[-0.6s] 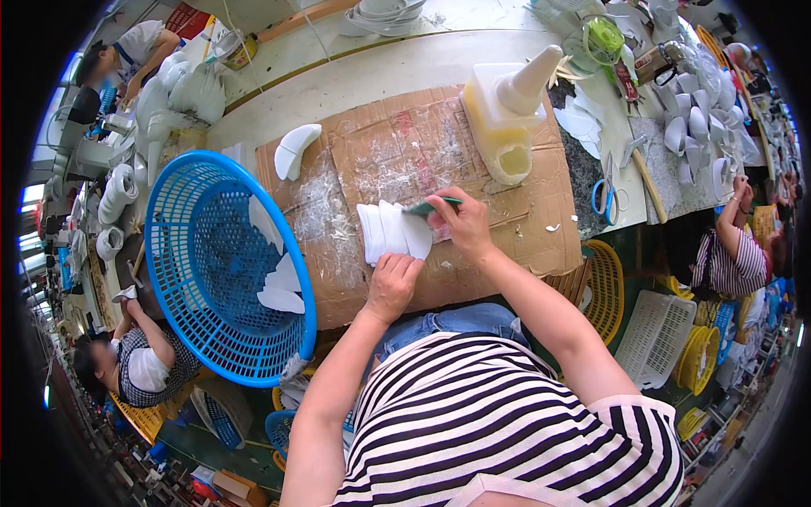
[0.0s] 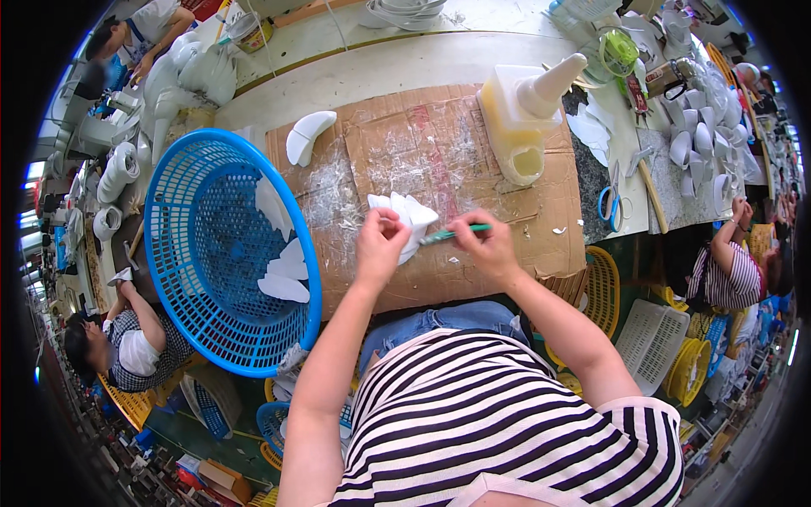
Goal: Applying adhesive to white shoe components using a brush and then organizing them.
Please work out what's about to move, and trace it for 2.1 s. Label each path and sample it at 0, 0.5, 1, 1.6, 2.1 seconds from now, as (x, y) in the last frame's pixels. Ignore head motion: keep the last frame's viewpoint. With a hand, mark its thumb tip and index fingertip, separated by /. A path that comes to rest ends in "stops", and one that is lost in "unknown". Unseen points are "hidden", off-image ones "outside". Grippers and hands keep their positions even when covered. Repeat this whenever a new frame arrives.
green-handled glue brush: (454, 232) (425, 230) (429, 241) (530, 198) (451, 221)
white curved shoe piece: (417, 221) (274, 207) stops
white curved shoe piece: (399, 209) (399, 209) (399, 209) (416, 228) (418, 219)
left hand: (405, 228)/(396, 219) (256, 210)/(241, 200) (281, 201)/(275, 182) (403, 208)/(410, 198) (422, 266)/(428, 256)
right hand: (451, 229)/(454, 228) (426, 231)/(429, 226) (429, 250)/(434, 245) (527, 195)/(527, 196) (456, 198)/(458, 207)

